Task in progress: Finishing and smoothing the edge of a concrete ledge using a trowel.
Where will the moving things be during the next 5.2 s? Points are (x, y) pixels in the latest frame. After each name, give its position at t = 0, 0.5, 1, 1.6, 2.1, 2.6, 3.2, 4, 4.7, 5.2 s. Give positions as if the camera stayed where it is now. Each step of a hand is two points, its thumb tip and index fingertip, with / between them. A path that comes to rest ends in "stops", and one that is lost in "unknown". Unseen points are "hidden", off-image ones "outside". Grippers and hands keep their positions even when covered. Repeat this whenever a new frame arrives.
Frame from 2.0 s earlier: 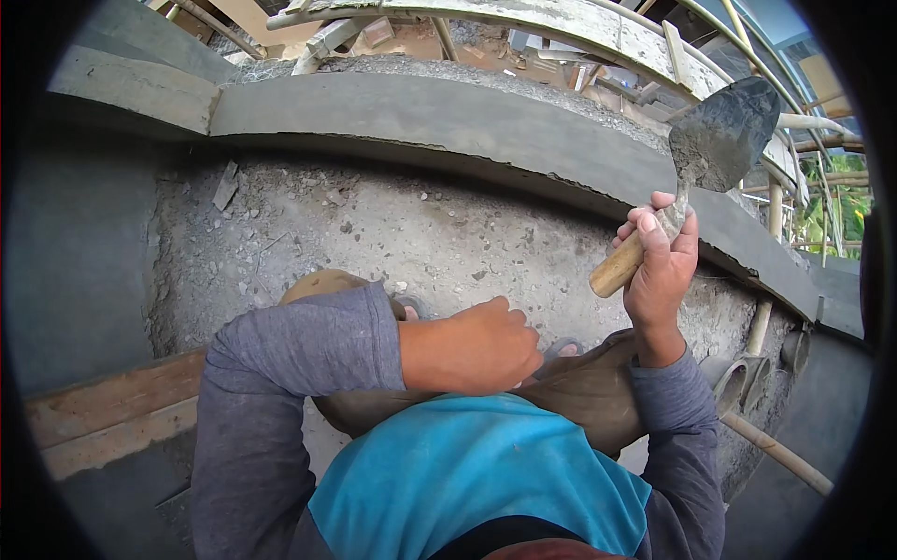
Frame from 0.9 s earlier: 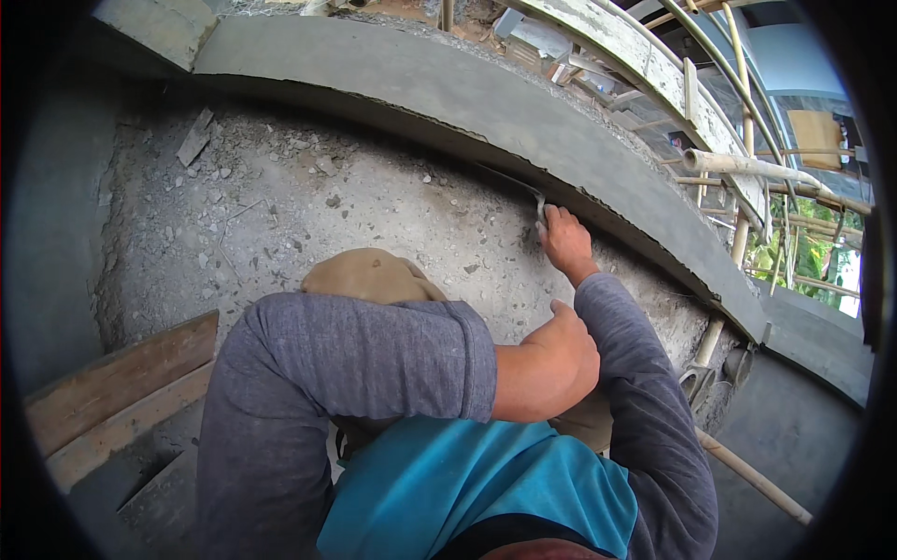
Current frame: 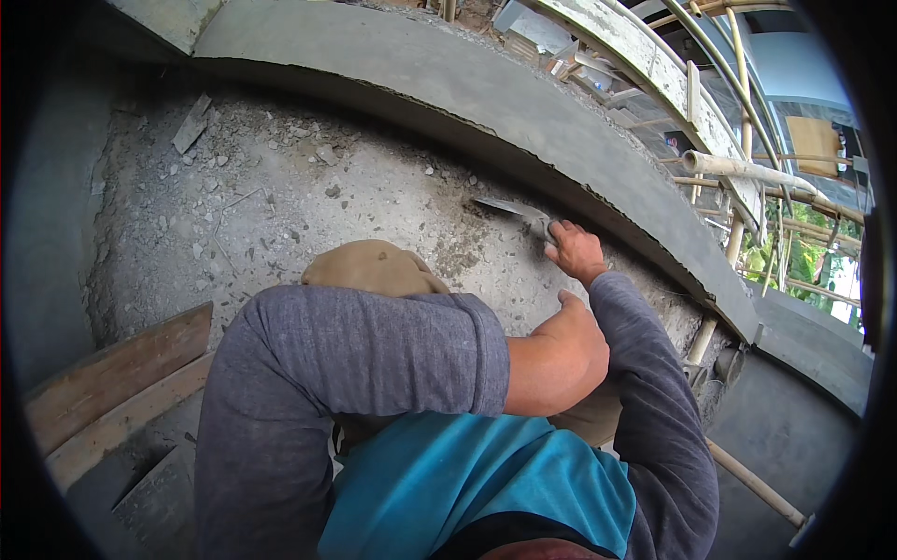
steel trowel with wooden handle: (526, 213) (486, 207) (456, 187) (445, 147) (422, 139) (394, 135) (384, 118) (338, 122) (322, 120) (273, 135)
left hand: (554, 369)/(564, 349) (555, 368)/(566, 346) (551, 372)/(564, 347) (551, 362)/(563, 339) (547, 358)/(575, 323) (582, 326)/(586, 304) (667, 316)/(653, 308) (671, 331)/(662, 318) (681, 330)/(667, 319) (671, 299)/(682, 270)
right hand: (551, 245)/(555, 228) (510, 237)/(514, 222) (473, 218)/(479, 204) (461, 187)/(465, 163) (437, 182)/(442, 159) (412, 179)/(414, 153) (400, 159)/(402, 132) (366, 158)/(363, 130) (348, 151)/(347, 121) (301, 167)/(291, 138)

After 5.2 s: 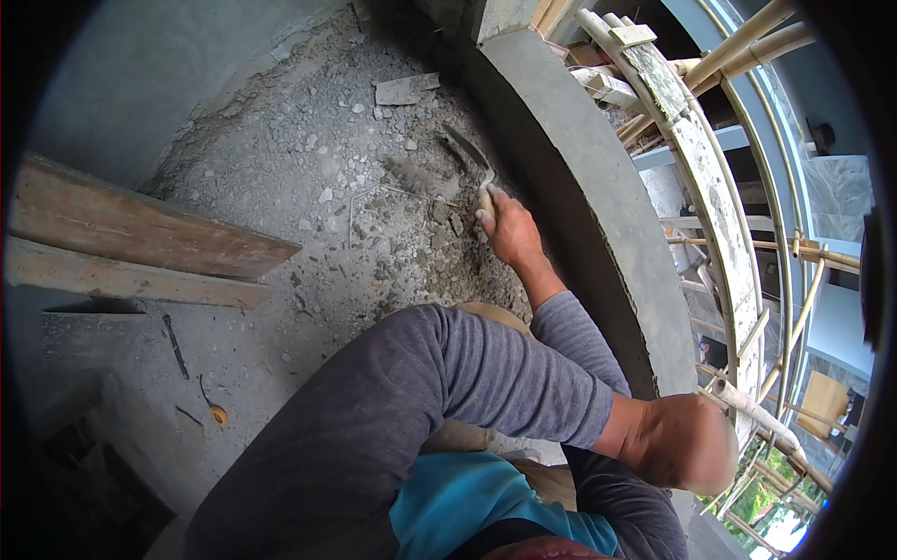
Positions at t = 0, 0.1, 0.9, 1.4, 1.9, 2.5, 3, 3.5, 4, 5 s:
steel trowel with wooden handle: (478, 168) (500, 154) (542, 231) (586, 366) (633, 416) (581, 482) (626, 428) (629, 427) (636, 446) (642, 468)
left hand: (695, 480)/(709, 469) (696, 483)/(712, 471) (684, 504)/(702, 498) (596, 510)/(597, 505) (554, 487)/(571, 478) (548, 422)/(567, 403) (630, 262)/(638, 233) (631, 258)/(626, 235) (628, 257)/(622, 235) (620, 264)/(616, 244)
right hand: (481, 214)/(489, 183) (490, 195)/(503, 168) (543, 279)/(553, 253) (593, 414)/(604, 395) (626, 448)/(637, 433) (565, 504)/(559, 499) (624, 421)/(616, 412) (626, 424)/(617, 413) (633, 446)/(628, 435) (638, 472)/(640, 463)

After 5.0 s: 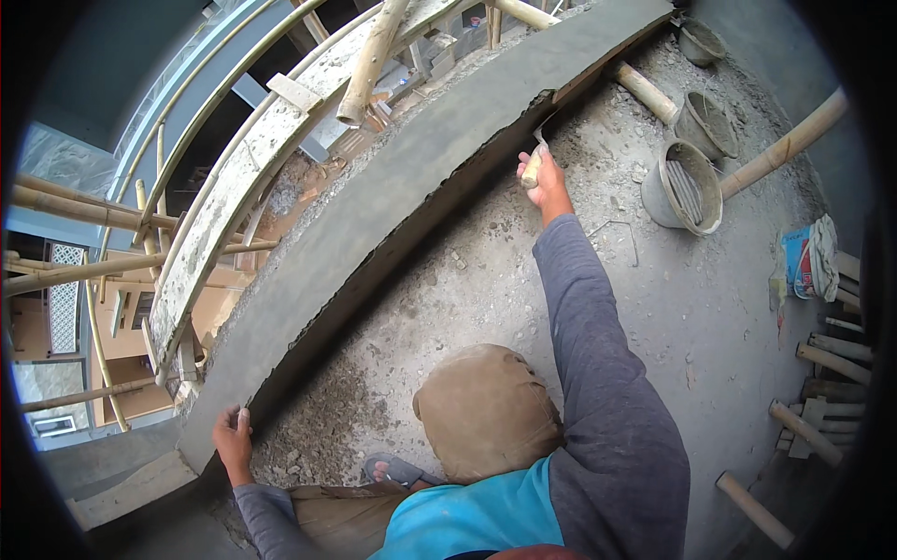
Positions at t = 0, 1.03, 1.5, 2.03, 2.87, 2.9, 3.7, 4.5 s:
steel trowel with wooden handle: (538, 139) (528, 160) (530, 153) (533, 151) (546, 154) (545, 154) (538, 147) (546, 153)
left hand: (242, 408)/(238, 406) (246, 405)/(240, 401) (249, 405)/(243, 400) (250, 404)/(243, 399) (251, 403)/(245, 397) (251, 401)/(245, 395) (257, 403)/(248, 395) (260, 402)/(251, 394)
right hand: (543, 145)/(533, 144) (532, 170)/(527, 170) (534, 159)/(529, 159) (533, 161)/(528, 161) (543, 164)/(538, 163) (546, 165)/(542, 163) (539, 156)/(535, 155) (548, 162)/(542, 160)

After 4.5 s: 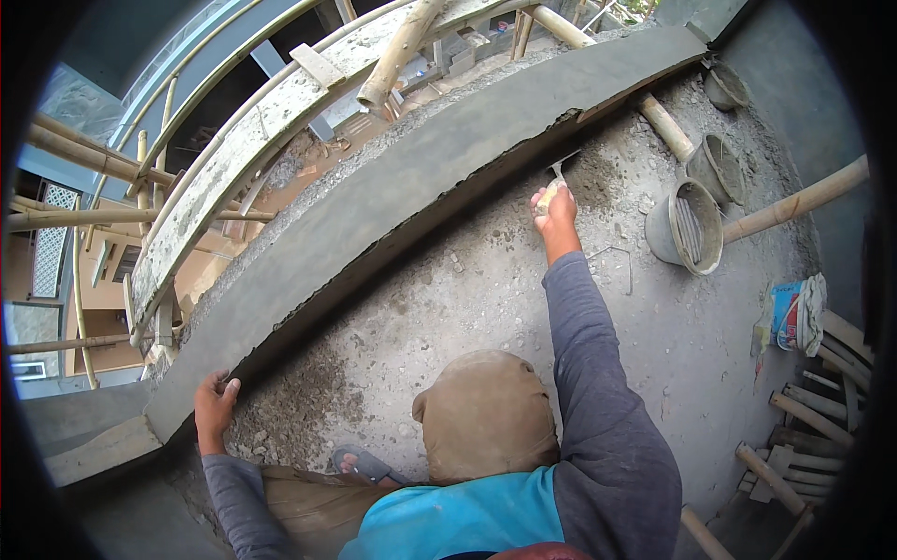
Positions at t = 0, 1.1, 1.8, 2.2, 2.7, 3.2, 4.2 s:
steel trowel with wooden handle: (558, 168) (569, 160) (583, 142) (600, 183) (547, 242) (532, 253) (413, 228)
left hand: (234, 379)/(226, 369) (237, 382)/(229, 373) (226, 372)/(219, 367) (221, 370)/(215, 364) (215, 371)/(208, 394) (212, 400)/(198, 380) (334, 477)/(325, 431)
right hand: (559, 177)/(552, 175) (568, 170)/(563, 168) (588, 153)/(579, 150) (596, 189)/(586, 188) (516, 260)/(515, 263) (509, 281)/(510, 283) (429, 270)/(408, 257)

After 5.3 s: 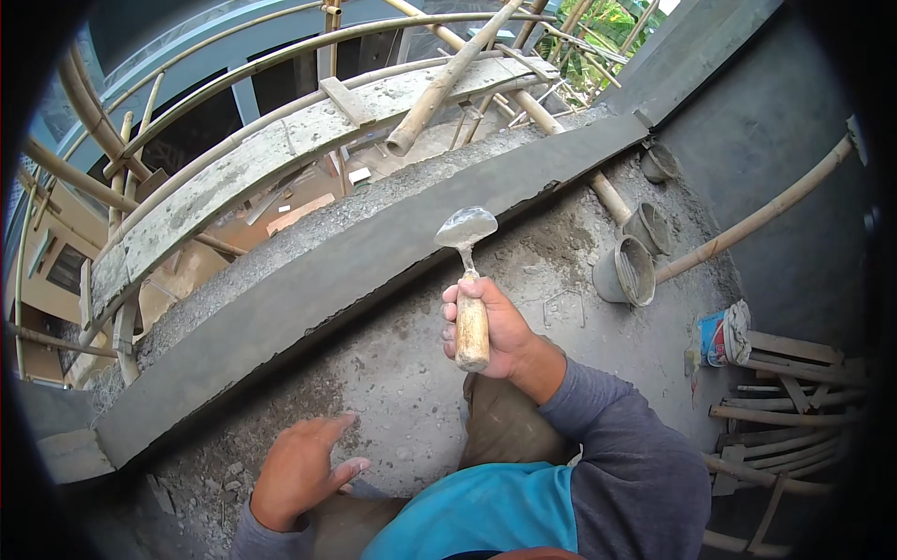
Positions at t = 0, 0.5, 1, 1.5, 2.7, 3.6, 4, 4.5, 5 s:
steel trowel with wooden handle: (468, 262) (505, 303) (570, 434) (695, 349) (725, 249) (698, 294) (691, 231) (608, 214) (599, 228)
left hand: (364, 464)/(349, 416) (374, 479)/(353, 439) outside outside (497, 12)/(466, 23) outside (560, 70)/(548, 78) (499, 149)/(487, 165) (513, 179)/(498, 199)
right hand: (462, 279)/(449, 292) (496, 331)/(483, 346) (565, 482)/(550, 481) (694, 362)/(692, 363) (727, 259)/(723, 270) (693, 288)/(689, 305) (689, 227)/(693, 242) (610, 203)/(623, 219) (602, 213)/(613, 229)

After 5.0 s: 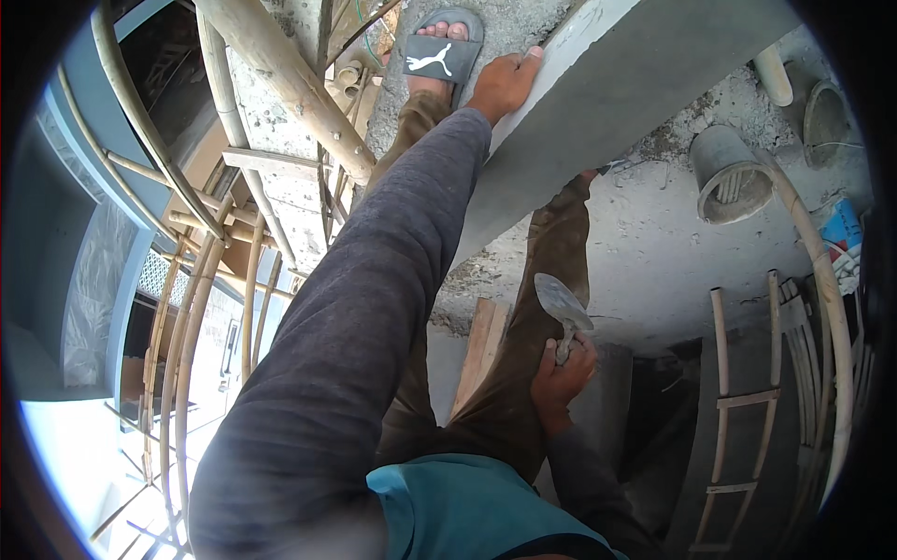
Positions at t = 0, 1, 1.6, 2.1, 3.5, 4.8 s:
steel trowel with wooden handle: (566, 321) (568, 318) (567, 319) (567, 320) (541, 216) (529, 181)
long cement-coated formwork board: (549, 64) (539, 78) (528, 87) (528, 88) (525, 94) (519, 98)
left hand: (538, 48)/(527, 65) (542, 46)/(518, 56) (546, 94)/(536, 47) (546, 94)/(539, 48) (540, 76)/(525, 50) (539, 86)/(522, 53)
right hand: (550, 341)/(569, 335) (556, 340)/(573, 337) (557, 341)/(574, 338) (557, 341)/(573, 339) (504, 262)/(512, 254) (473, 212)/(492, 204)

